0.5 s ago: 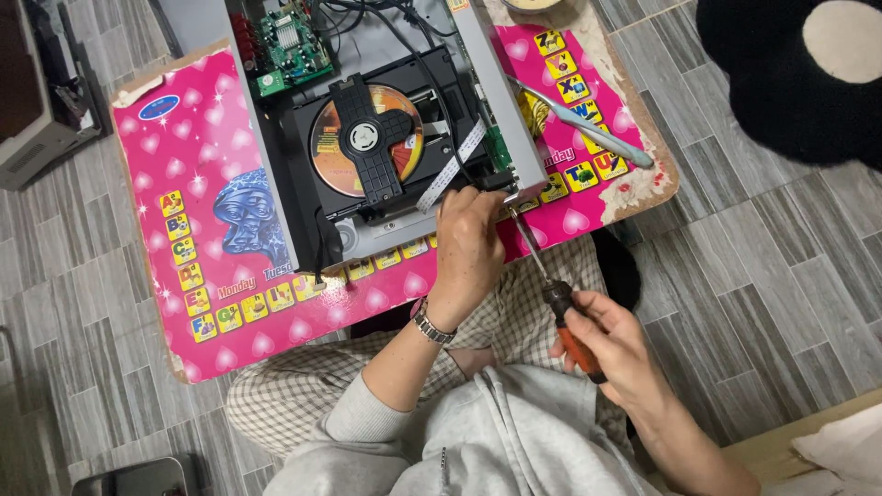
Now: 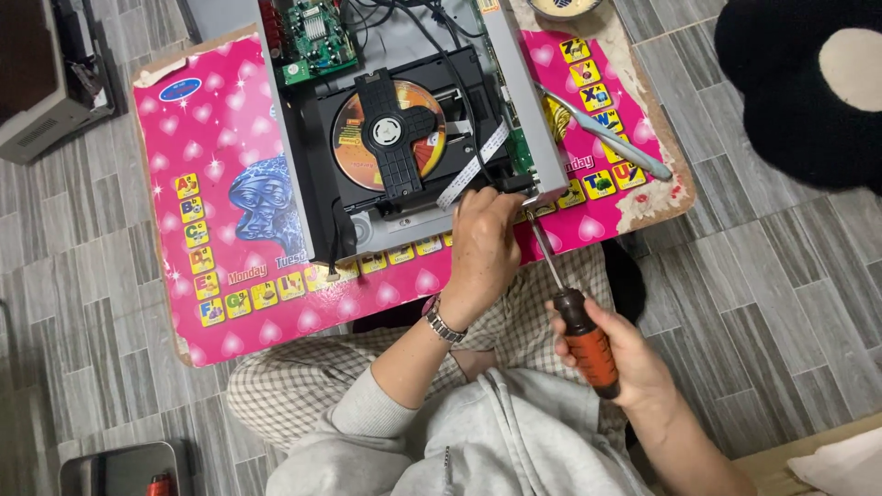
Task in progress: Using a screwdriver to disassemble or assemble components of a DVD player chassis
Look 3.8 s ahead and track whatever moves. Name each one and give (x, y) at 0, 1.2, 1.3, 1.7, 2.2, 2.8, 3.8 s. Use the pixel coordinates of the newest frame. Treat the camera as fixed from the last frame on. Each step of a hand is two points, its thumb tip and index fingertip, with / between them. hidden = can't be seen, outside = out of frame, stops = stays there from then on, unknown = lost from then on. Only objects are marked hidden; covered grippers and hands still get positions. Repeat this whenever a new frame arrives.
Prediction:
screwdriver with orange and black handle: (571, 306) (578, 296) (579, 297) (572, 289) (584, 284) (592, 279) (574, 283)
left hand: (506, 221)/(525, 200) (523, 224)/(518, 193) (526, 219)/(520, 200) (524, 203)/(520, 208) stops
right hand: (590, 305)/(556, 305) (586, 341)/(603, 304) (574, 343)/(603, 308) (598, 301)/(561, 312) (604, 298)/(568, 309) (618, 294)/(598, 297) (610, 303)/(583, 298)

